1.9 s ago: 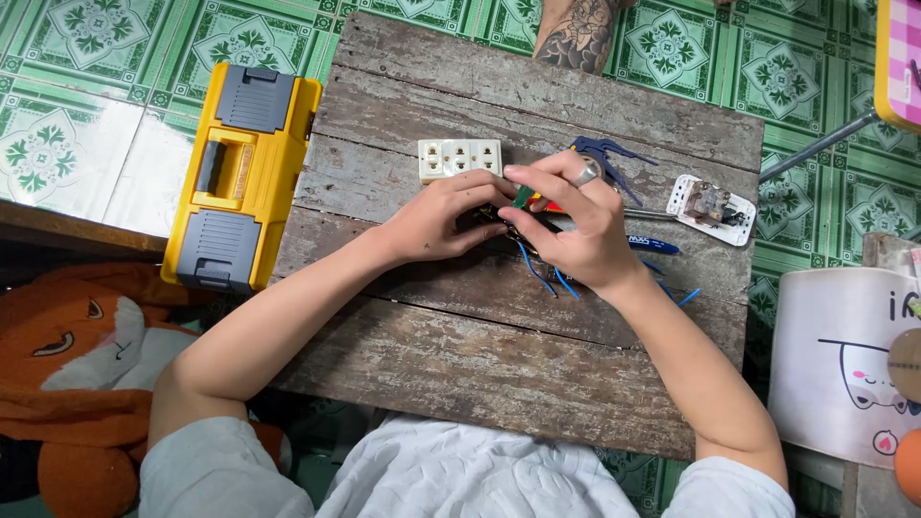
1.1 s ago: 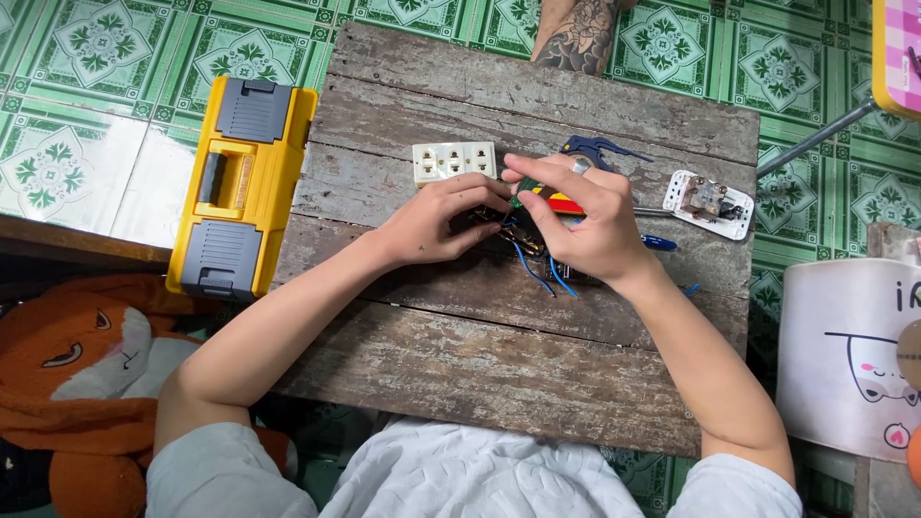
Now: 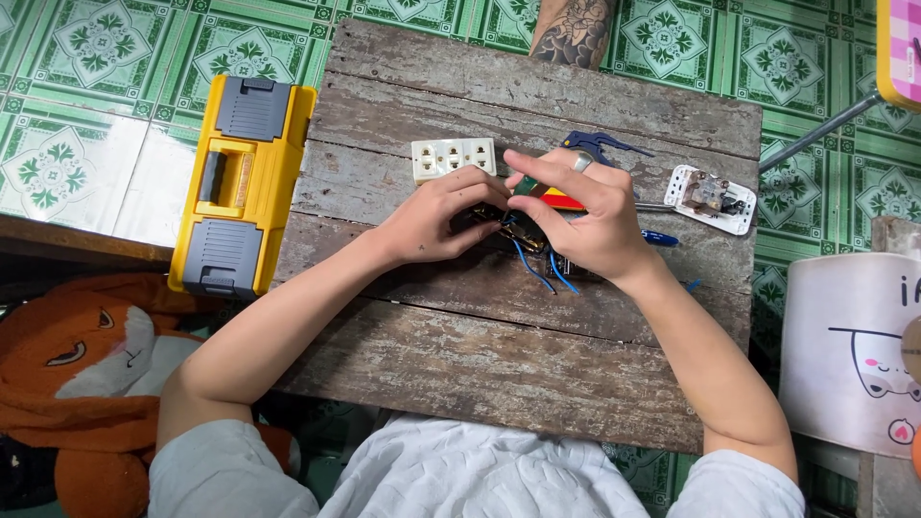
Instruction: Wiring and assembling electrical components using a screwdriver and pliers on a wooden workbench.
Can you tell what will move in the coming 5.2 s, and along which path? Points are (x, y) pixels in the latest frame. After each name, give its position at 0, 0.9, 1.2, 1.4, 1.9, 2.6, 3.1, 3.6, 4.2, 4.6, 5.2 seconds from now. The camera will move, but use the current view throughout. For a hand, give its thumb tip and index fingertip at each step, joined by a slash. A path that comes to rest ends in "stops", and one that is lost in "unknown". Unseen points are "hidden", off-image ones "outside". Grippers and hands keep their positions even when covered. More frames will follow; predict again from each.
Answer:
small green screwdriver: (525, 189) (518, 189) (518, 191) (522, 194) (670, 169) (683, 183) stops
blue-handled cutting pliers: (656, 237) (656, 237) (656, 237) (656, 237) (656, 237) (656, 237) (695, 207) (582, 257) (595, 234) (582, 229) (612, 251)
black socket base with brass contacts: (484, 220) (485, 218) (484, 219) (486, 220) (531, 224) (530, 225) (525, 227) (521, 227) (516, 224) (475, 214) (522, 229)
left hand: (499, 222)/(502, 210) (498, 224)/(500, 208) (498, 221)/(501, 208) (499, 222)/(499, 208) (508, 221)/(520, 207) (510, 234)/(523, 208) (509, 233)/(522, 205) (520, 250)/(516, 201) (528, 250)/(515, 201) (486, 235)/(455, 193) (525, 248)/(507, 199)
right hand: (512, 196)/(506, 158) (516, 195)/(505, 142) (511, 198)/(500, 159) (516, 199)/(496, 159) (657, 176)/(651, 140) (622, 274)/(639, 234) (625, 253)/(679, 198) (565, 244)/(566, 203) (555, 241)/(566, 205) (530, 239)/(533, 207) (558, 260)/(570, 230)

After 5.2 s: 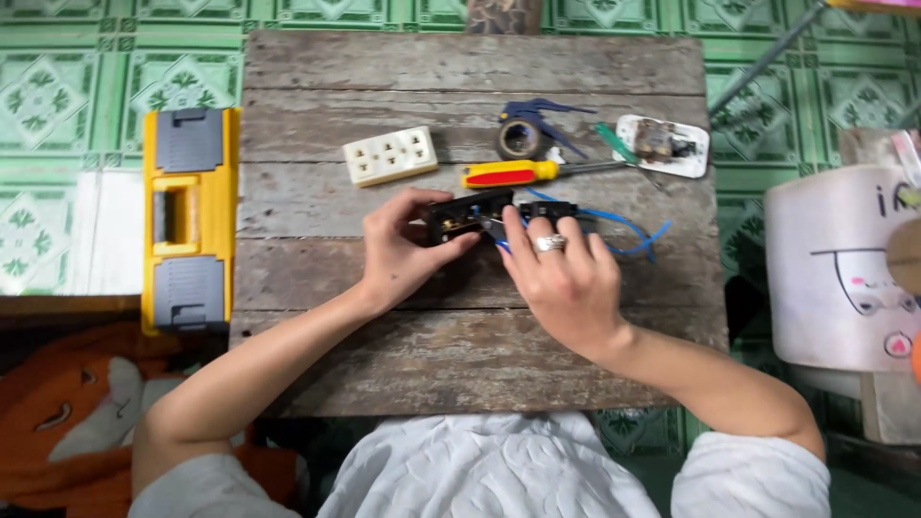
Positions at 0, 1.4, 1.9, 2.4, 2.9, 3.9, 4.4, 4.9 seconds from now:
blue-handled cutting pliers: (499, 235) (479, 239) (526, 215) (566, 213) (507, 249) hidden hidden hidden
left hand: (475, 235)/(446, 189) (468, 235)/(453, 190) (455, 228)/(449, 190) (458, 239)/(459, 200) (456, 231)/(458, 191) (460, 225)/(461, 204) stops
right hand: (501, 242)/(508, 209) (504, 229)/(503, 203) (536, 201)/(547, 178) (568, 209)/(573, 184) (506, 237)/(509, 199) (718, 297)/(740, 299) (705, 298)/(727, 313) (726, 277)/(747, 303)

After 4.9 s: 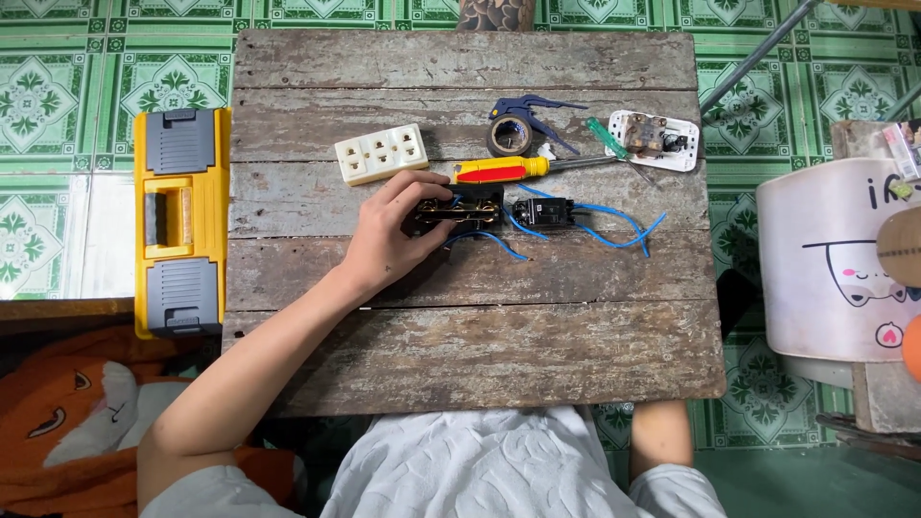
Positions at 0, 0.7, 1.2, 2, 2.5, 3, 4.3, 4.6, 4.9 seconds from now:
blue-handled cutting pliers: hidden (838, 289) (608, 211) (581, 182) (567, 190) stops
black socket base with brass contacts: (458, 210) (453, 214) (465, 208) (453, 219) (463, 218) (465, 220) (473, 258) stops
short blue wire: (518, 226) (518, 226) (518, 226) (518, 226) (518, 226) (518, 201) hidden hidden (540, 305)
black breaker with blue leads: (543, 214) (543, 214) (543, 214) (543, 214) (538, 222) (475, 246) stops
left hand: (450, 218)/(450, 198) (447, 228)/(445, 198) (496, 378)/(499, 363) (443, 228)/(443, 191) (448, 229)/(448, 195) (445, 234)/(447, 212) (469, 270)/(483, 230) (473, 275)/(481, 221) (457, 275)/(457, 207)
right hand: (719, 270)/(739, 296) (818, 271)/(816, 266) (582, 211)/(584, 185) (586, 197)/(577, 155) (529, 229)/(522, 195) (529, 213)/(518, 211) (486, 246)/(505, 245) (504, 244)/(502, 254) (526, 244)/(500, 236)

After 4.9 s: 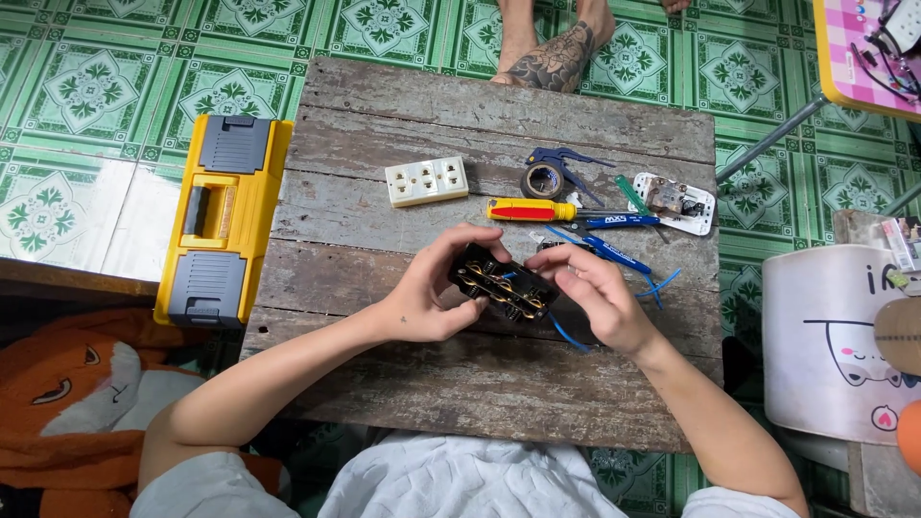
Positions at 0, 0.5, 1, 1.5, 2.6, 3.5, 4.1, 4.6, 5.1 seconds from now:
black socket base with brass contacts: (504, 285) (495, 301) (495, 306) (492, 310) (475, 325) (476, 242) (458, 206) (483, 226) (482, 208)
short blue wire: (566, 334) (540, 375) (538, 380) (537, 386) (481, 395) (524, 286) (556, 257) (568, 260) (543, 292)
left hand: (490, 295)/(503, 231) (467, 305)/(500, 236) (468, 307)/(504, 245) (468, 311)/(510, 253) (457, 317)/(506, 307) (454, 246)/(472, 230) (431, 215)/(438, 171) (452, 216)/(496, 257) (449, 203)/(493, 220)
right hand: (557, 275)/(532, 265) (526, 309)/(511, 299) (523, 306)/(510, 297) (510, 317)/(512, 314) (510, 340)/(510, 331) (537, 277)/(519, 247) (557, 257)/(548, 254) (559, 257)/(543, 264) (535, 281)/(545, 305)

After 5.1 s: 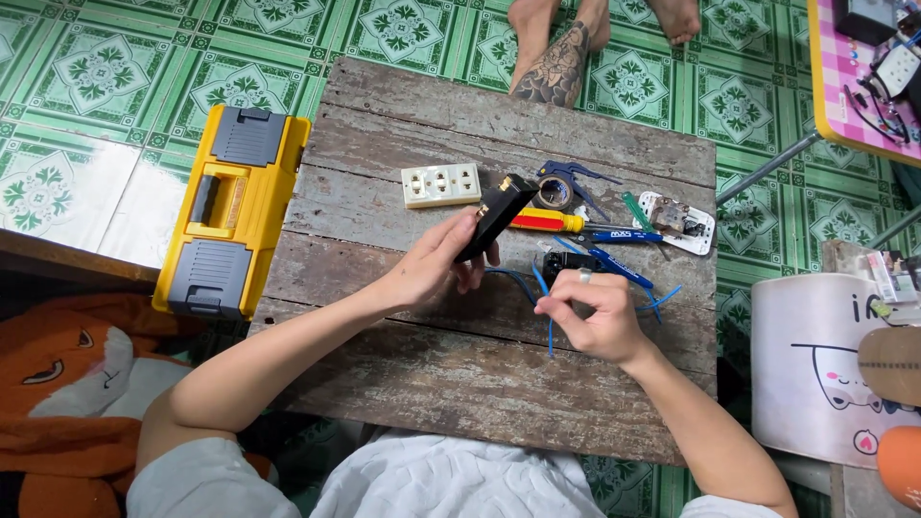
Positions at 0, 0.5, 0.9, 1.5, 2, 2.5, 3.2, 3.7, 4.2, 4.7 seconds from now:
black socket base with brass contacts: (494, 217) (498, 232) (501, 239) (494, 246) (483, 258) (472, 259) (444, 248) stops
yellow and red screwdriver: (551, 222) (551, 222) (551, 222) (551, 222) (551, 222) (551, 222) (551, 222) (587, 208) (652, 236) (616, 268)
short blue wire: (547, 302) (510, 319) (513, 320) (539, 330) stops
black breaker with blue leads: (570, 265) (570, 265) (570, 265) (570, 265) (555, 271) (540, 284) (550, 284) (540, 286) (524, 282) (530, 285)
left hand: (462, 211)/(501, 230) (503, 259)/(492, 213) (505, 270)/(497, 217) (494, 270)/(482, 226) (474, 280)/(470, 238) (457, 285)/(457, 238) (511, 310)/(551, 287) (518, 318)/(538, 288) (510, 292)/(525, 281) (506, 294)/(529, 280)
right hand: (540, 291)/(548, 316) (522, 313)/(521, 316) (519, 317)/(525, 320) (559, 268)/(558, 271) (558, 287)/(555, 242) (597, 255)/(610, 244) (570, 237)/(568, 213) (595, 225)/(591, 204) (592, 273)/(614, 243) (560, 290)/(586, 263)

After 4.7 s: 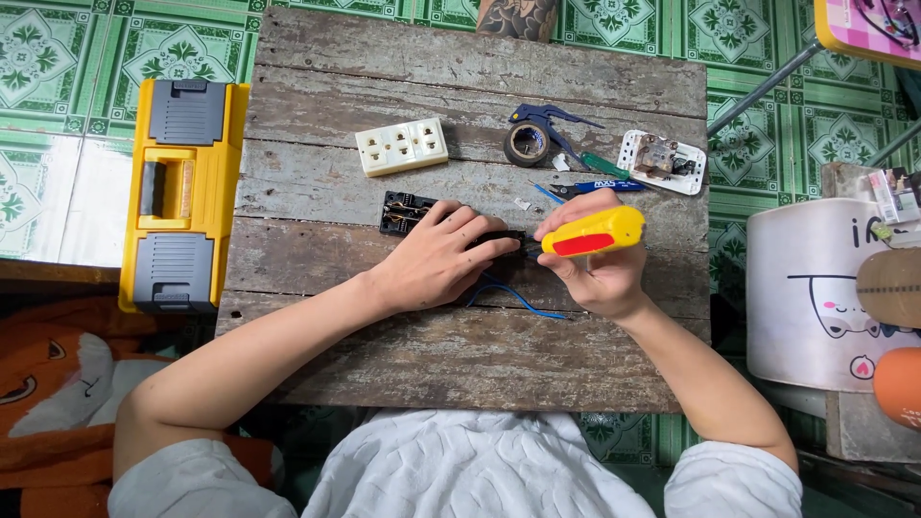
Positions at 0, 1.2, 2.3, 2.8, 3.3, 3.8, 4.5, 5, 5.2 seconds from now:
yellow and red screwdriver: (587, 235) (590, 231) (570, 244) (582, 231) (578, 211) (589, 236) (622, 211) (590, 203) (597, 205)
right hand: (542, 249)/(570, 218) (529, 250)/(533, 216) (526, 256)/(531, 228) (526, 254)/(531, 221) (539, 240)/(531, 221) (531, 252)/(534, 221) (563, 228)/(570, 202) (545, 234)/(550, 214) (551, 228)/(557, 206)

